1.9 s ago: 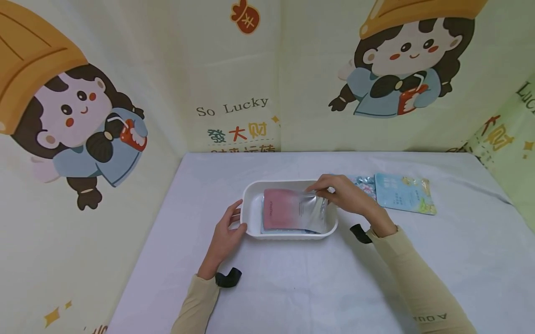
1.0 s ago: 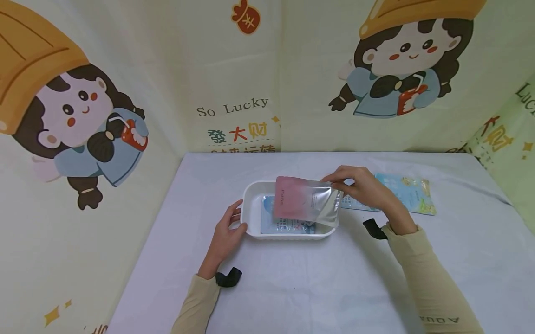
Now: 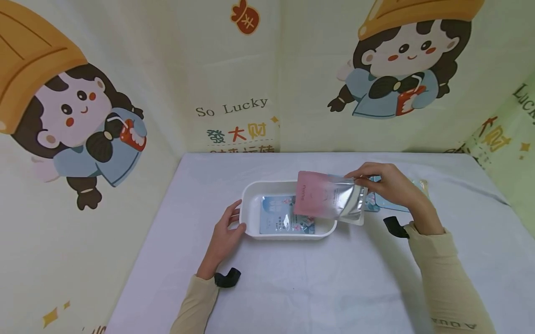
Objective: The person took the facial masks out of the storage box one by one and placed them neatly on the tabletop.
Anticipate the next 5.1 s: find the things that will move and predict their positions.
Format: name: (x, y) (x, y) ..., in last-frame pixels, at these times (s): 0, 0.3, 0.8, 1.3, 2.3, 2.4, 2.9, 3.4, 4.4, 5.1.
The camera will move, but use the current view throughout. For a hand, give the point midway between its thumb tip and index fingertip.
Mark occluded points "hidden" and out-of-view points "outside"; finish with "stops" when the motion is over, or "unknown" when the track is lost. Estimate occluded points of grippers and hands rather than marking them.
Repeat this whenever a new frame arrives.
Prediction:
pink and silver mask packet: (330, 198) (339, 198) (352, 197) (367, 200) (379, 212) (378, 214) (374, 225) (368, 227) (360, 232) (360, 232)
right hand: (353, 182) (362, 182) (377, 181) (391, 184) (399, 193) (397, 195) (389, 204) (381, 207) (379, 209) (366, 204)

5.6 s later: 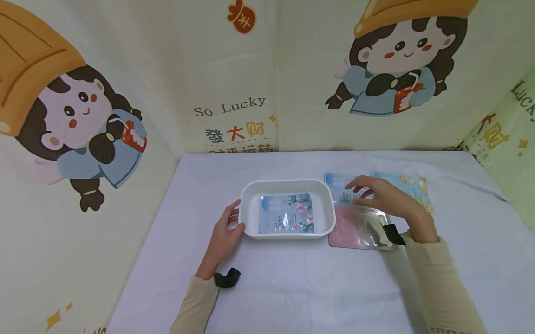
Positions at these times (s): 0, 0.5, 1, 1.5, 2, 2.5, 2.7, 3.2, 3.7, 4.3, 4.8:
right hand: (352, 198) (338, 195) (327, 193) (319, 194) (306, 197) (300, 202) (301, 203) (301, 204) (301, 205) (301, 201) (301, 200)

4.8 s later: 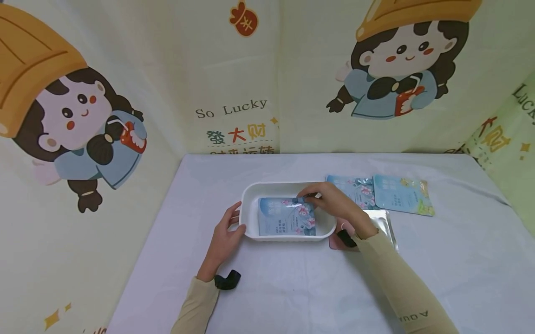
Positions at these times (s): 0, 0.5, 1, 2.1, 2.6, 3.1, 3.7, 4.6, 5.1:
blue floral mask packet: (287, 216) (291, 215) (301, 210) (318, 203) (335, 201) (353, 201) (372, 204) (407, 211) (419, 218)
right hand: (302, 202) (307, 198) (320, 193) (339, 187) (359, 185) (377, 185) (398, 188) (436, 192) (443, 198)

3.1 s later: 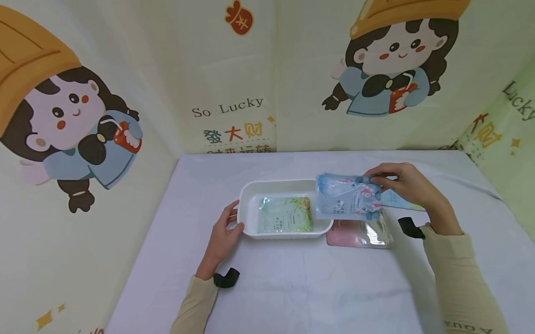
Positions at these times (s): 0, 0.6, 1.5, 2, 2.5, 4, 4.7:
blue floral mask packet: (349, 197) (368, 200) (402, 206) (414, 213) (415, 218) (411, 225) (411, 225)
right hand: (373, 181) (393, 184) (430, 187) (437, 194) (437, 199) (418, 191) (392, 188)

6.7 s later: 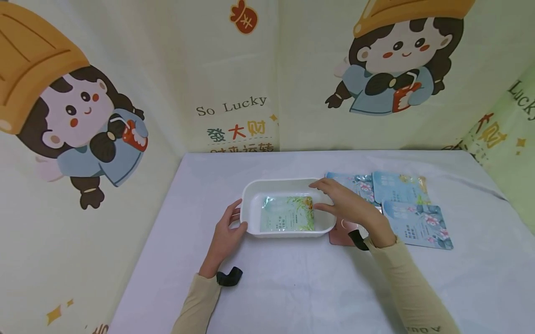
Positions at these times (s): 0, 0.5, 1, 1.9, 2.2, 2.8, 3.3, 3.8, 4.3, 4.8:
green mask packet: (287, 213) (287, 213) (287, 213) (287, 213) (286, 212) (285, 212) (286, 212) (290, 203) (298, 196) (310, 195)
right hand: (313, 199) (302, 202) (295, 205) (297, 207) (297, 207) (296, 206) (297, 198) (304, 191) (317, 181) (332, 179)

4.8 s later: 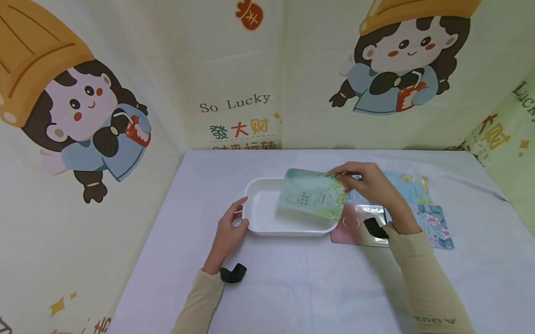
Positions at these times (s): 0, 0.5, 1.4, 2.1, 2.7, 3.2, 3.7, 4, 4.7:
green mask packet: (313, 194) (330, 195) (358, 205) (374, 217) (373, 234) (367, 245) (364, 254) (363, 257) (363, 261)
right hand: (336, 177) (354, 177) (380, 186) (395, 197) (390, 214) (382, 227) (377, 236) (374, 239) (373, 240)

